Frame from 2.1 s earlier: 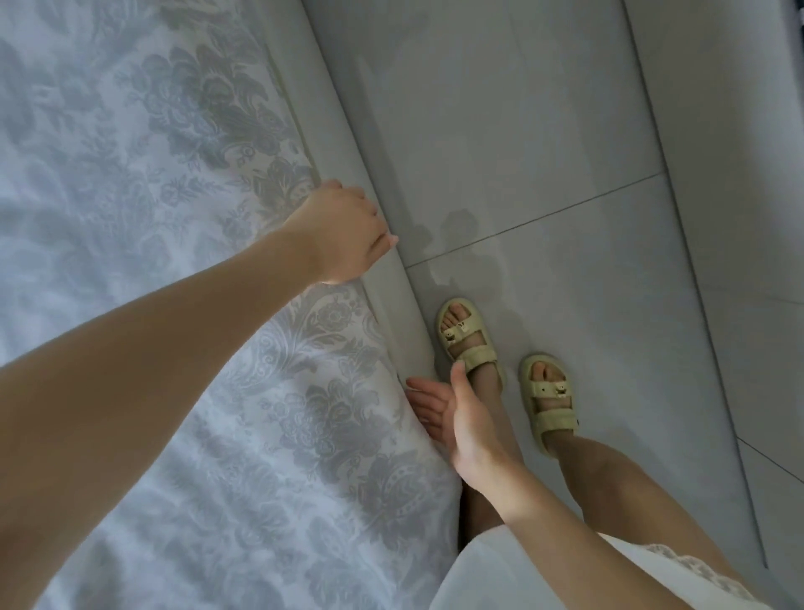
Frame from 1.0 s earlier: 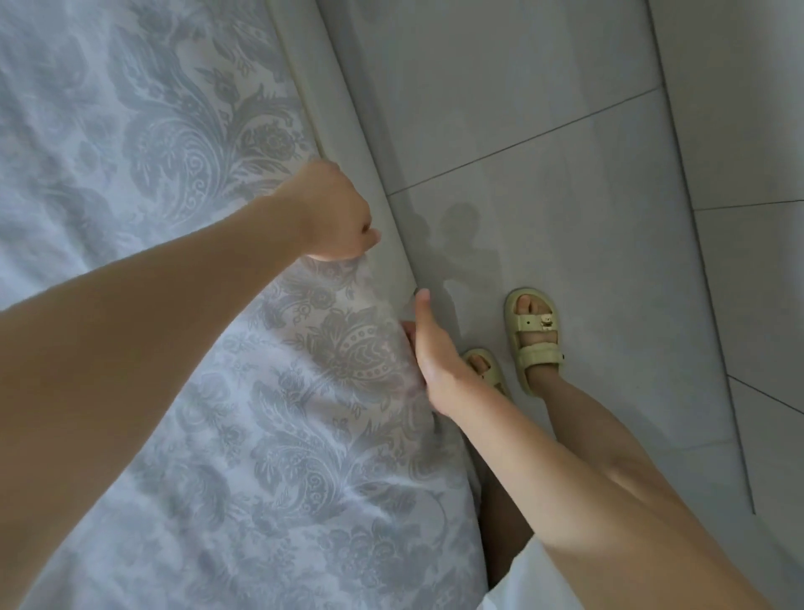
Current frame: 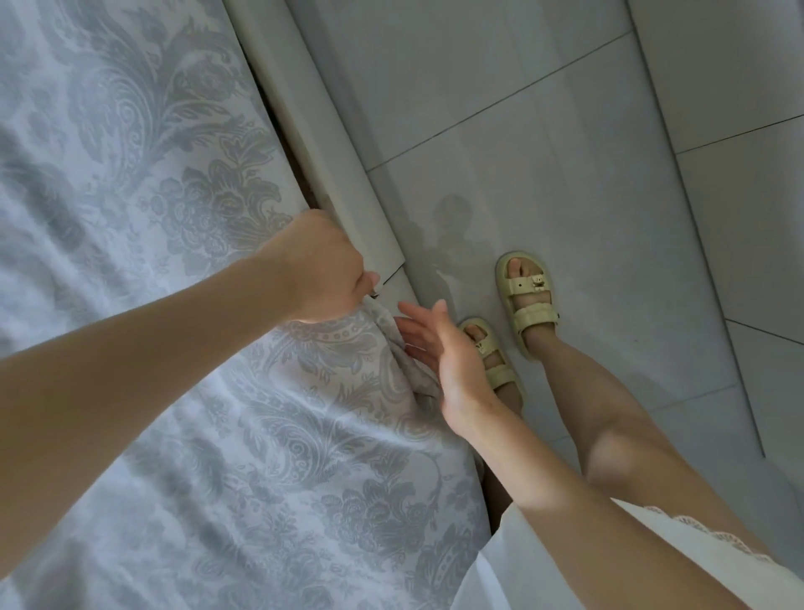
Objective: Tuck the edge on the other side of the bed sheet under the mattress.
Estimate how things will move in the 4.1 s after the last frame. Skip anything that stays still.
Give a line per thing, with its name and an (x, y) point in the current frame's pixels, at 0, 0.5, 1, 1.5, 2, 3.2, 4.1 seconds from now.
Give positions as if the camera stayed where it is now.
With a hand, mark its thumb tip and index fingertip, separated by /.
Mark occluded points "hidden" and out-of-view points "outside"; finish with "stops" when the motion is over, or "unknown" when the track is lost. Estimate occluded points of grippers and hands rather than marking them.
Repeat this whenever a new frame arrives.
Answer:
grey floral bed sheet: (226, 371) (224, 369) (248, 389) (264, 419) (315, 527) (335, 518) outside
left hand: (385, 266)/(330, 281) (398, 253)/(346, 269) (400, 250)/(353, 264) (462, 388)/(412, 407) (493, 404)/(443, 404) (506, 513)/(474, 529) outside
right hand: (430, 307)/(392, 315) (402, 302)/(354, 356) (453, 380)/(401, 402) (477, 439)/(447, 442) (500, 476)/(445, 519) (515, 545)/(472, 583) outside

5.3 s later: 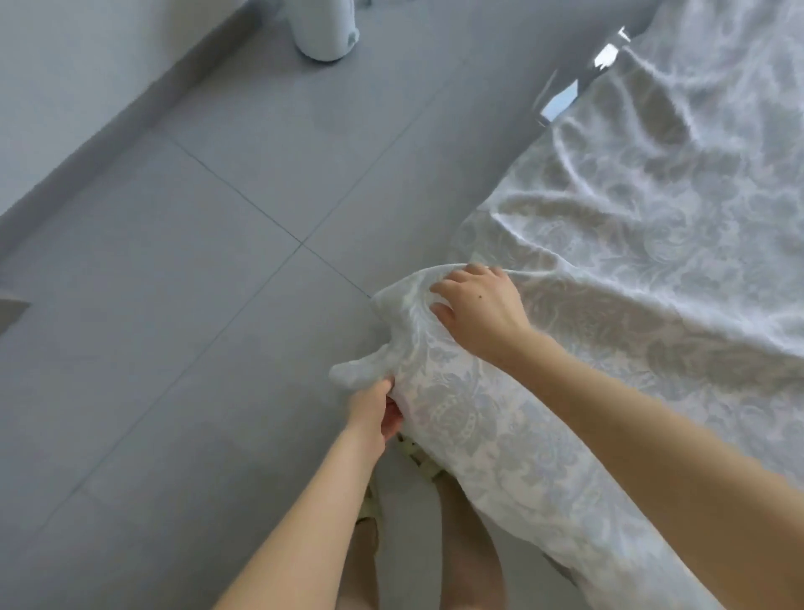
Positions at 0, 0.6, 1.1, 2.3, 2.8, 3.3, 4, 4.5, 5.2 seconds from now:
grey floral bed sheet: (641, 314) (550, 290) (559, 334) (648, 314) (588, 306) (587, 323) (593, 329) (620, 328) (612, 310)
left hand: (397, 375)/(403, 382) (364, 381)/(381, 391) (362, 387)/(379, 378) (443, 346)/(522, 361) (369, 344)/(411, 343) (351, 352)/(387, 356) (409, 469)/(419, 455) (468, 505)/(499, 496) (445, 516)/(481, 492)
right hand: (430, 296)/(432, 291) (434, 297)/(419, 291) (373, 347)/(419, 354) (447, 302)/(520, 319) (370, 285)/(400, 304) (395, 301)/(452, 316) (386, 359)/(393, 357) (427, 488)/(448, 450) (421, 501)/(457, 455)

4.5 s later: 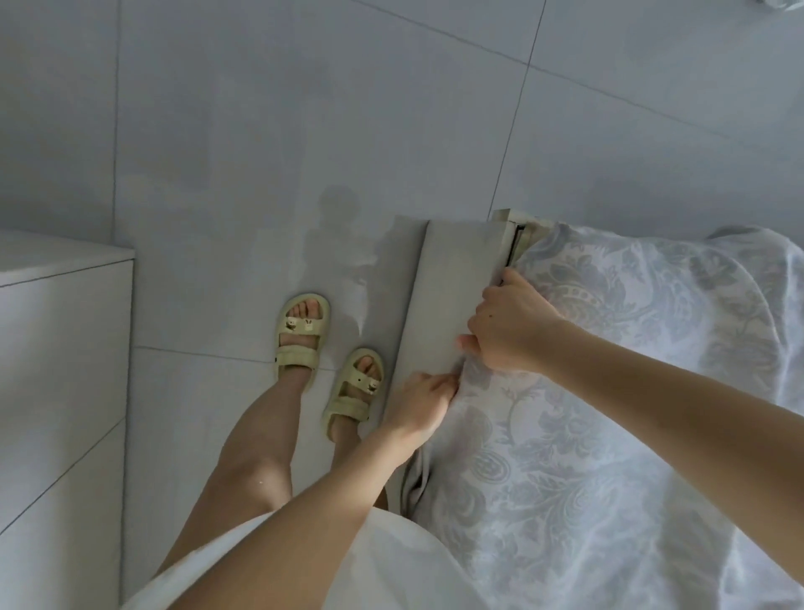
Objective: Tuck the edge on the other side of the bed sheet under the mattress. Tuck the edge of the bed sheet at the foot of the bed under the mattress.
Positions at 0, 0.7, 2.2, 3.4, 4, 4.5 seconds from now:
grey floral bed sheet: (616, 434) (628, 415) (651, 492) (638, 432) stops
left hand: (449, 382)/(465, 405) (428, 364)/(457, 387) (439, 518)/(472, 527) (356, 535)/(371, 562) (657, 234)/(670, 293) (478, 284)/(494, 322)
right hand: (451, 333)/(490, 336) (438, 333)/(507, 347) (405, 510)/(458, 524) (462, 562)/(455, 532) (793, 491)/(745, 457) (600, 260)/(579, 254)

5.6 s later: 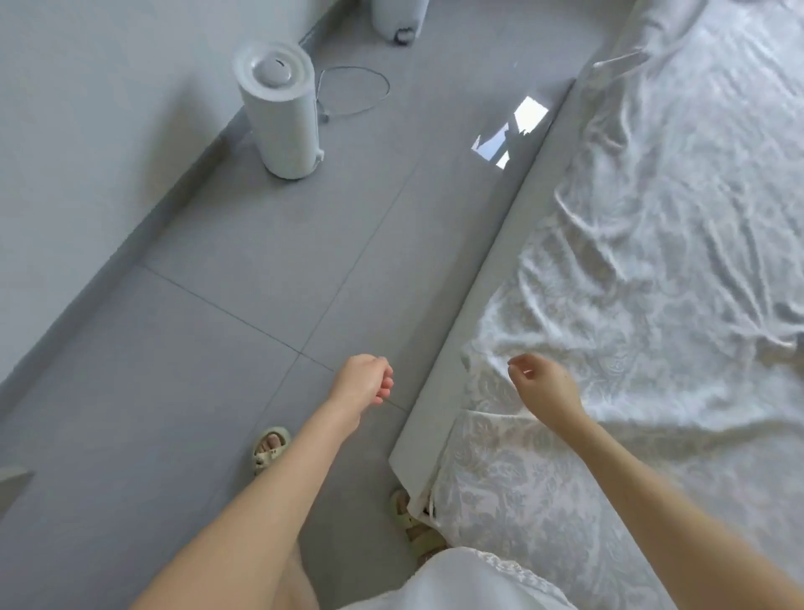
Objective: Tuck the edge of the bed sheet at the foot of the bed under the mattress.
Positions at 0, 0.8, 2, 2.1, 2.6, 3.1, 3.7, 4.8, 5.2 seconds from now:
grey floral bed sheet: (666, 314) (666, 314) (669, 184) (667, 196) (624, 298) (624, 304) (660, 275) (749, 57) (753, 30)
left hand: (382, 366)/(391, 375) (550, 82)/(552, 82) (611, 103)/(593, 102) (583, 103)/(572, 107) (527, 212)/(506, 215) (537, 230)/(537, 227) (514, 160)/(507, 154) (662, 9)/(653, 26) outside
right hand: (512, 365)/(508, 362) (618, 173)/(627, 189) (583, 173)/(575, 185) (579, 193)/(575, 204) (541, 279)/(565, 290) (552, 287)/(550, 293) (585, 232)/(581, 243) outside/(705, 14) outside

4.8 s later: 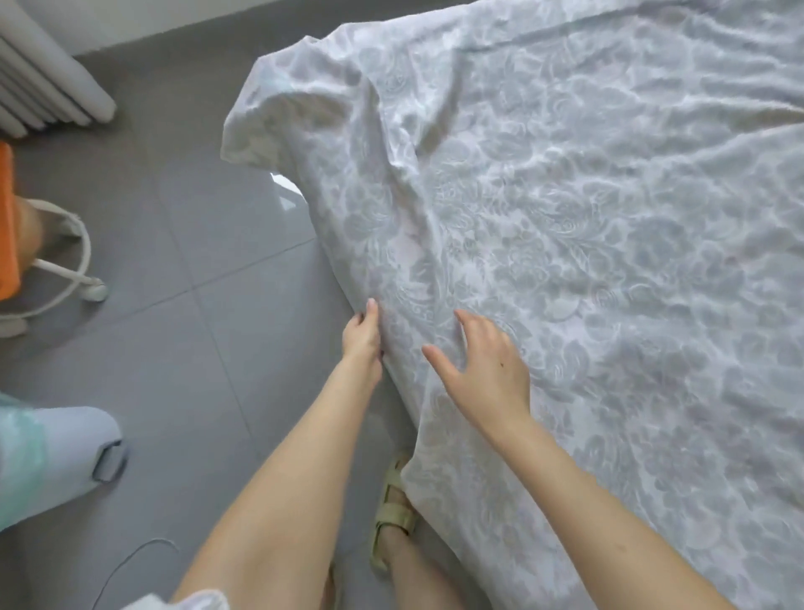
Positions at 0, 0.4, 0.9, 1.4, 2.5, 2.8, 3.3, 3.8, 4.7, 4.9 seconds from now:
grey floral bed sheet: (565, 264) (495, 166) (426, 75) (434, 9) (386, 77) (334, 30) (338, 35) (352, 18) (342, 26) outside
left hand: (376, 301)/(385, 311) (273, 309)/(264, 314) (247, 56)/(254, 87) (282, 53)/(290, 65) (202, 32)/(197, 41) outside/(162, 4) (161, 99)/(146, 114) (265, 94)/(265, 95) (251, 59)/(292, 98) (246, 29)/(291, 57)
right hand: (428, 339)/(458, 303) (417, 242)/(427, 246) (298, 56)/(333, 35) (295, 31)/(338, 37) (328, 66)/(336, 69) outside (315, 14)/(310, 11) (318, 63)/(330, 61) (259, 51)/(299, 99) (254, 4)/(299, 58)

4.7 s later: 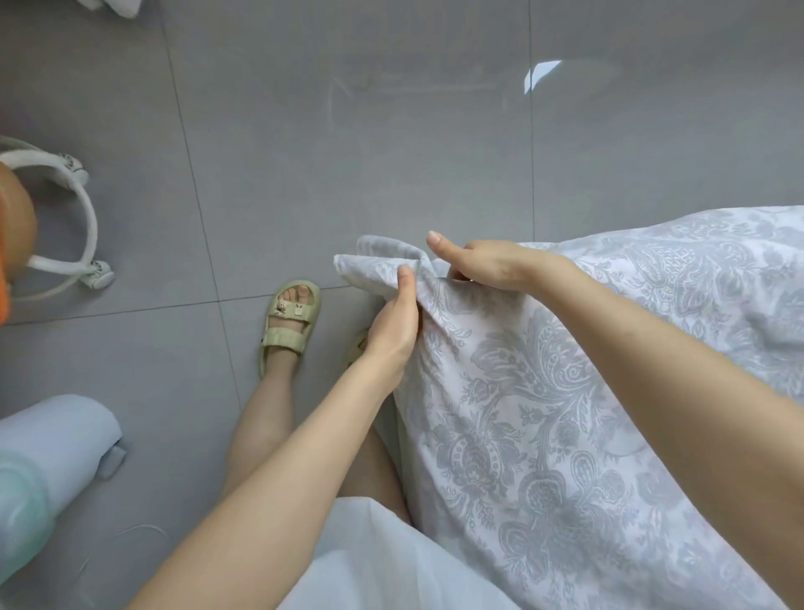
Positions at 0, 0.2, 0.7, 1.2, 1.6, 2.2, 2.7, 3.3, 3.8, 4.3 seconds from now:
grey floral bed sheet: (590, 415) (609, 414) (677, 448) (665, 485) (715, 539) (706, 499) (685, 469) (690, 446) (652, 423) (653, 433)
beige underlay cloth with red print: hidden hidden (464, 395) (464, 395) (485, 392) (471, 353) (467, 332) (474, 319) (460, 303) (460, 303)
left hand: (410, 256)/(438, 280) (430, 259)/(470, 276) (601, 353)/(647, 428) (413, 377)/(432, 371) (468, 379)/(454, 342) (418, 292)/(421, 279) (534, 344)/(538, 397) (632, 395)/(607, 422) (575, 366)/(564, 393) (517, 301)/(541, 363)
right hand: (425, 234)/(448, 288) (466, 255)/(488, 327) (512, 229)/(484, 309) (505, 327)/(499, 427) (562, 339)/(526, 449) (532, 317)/(505, 420) (510, 290)/(515, 350) (573, 288)/(578, 281) (577, 221)/(594, 229) (563, 260)/(616, 324)

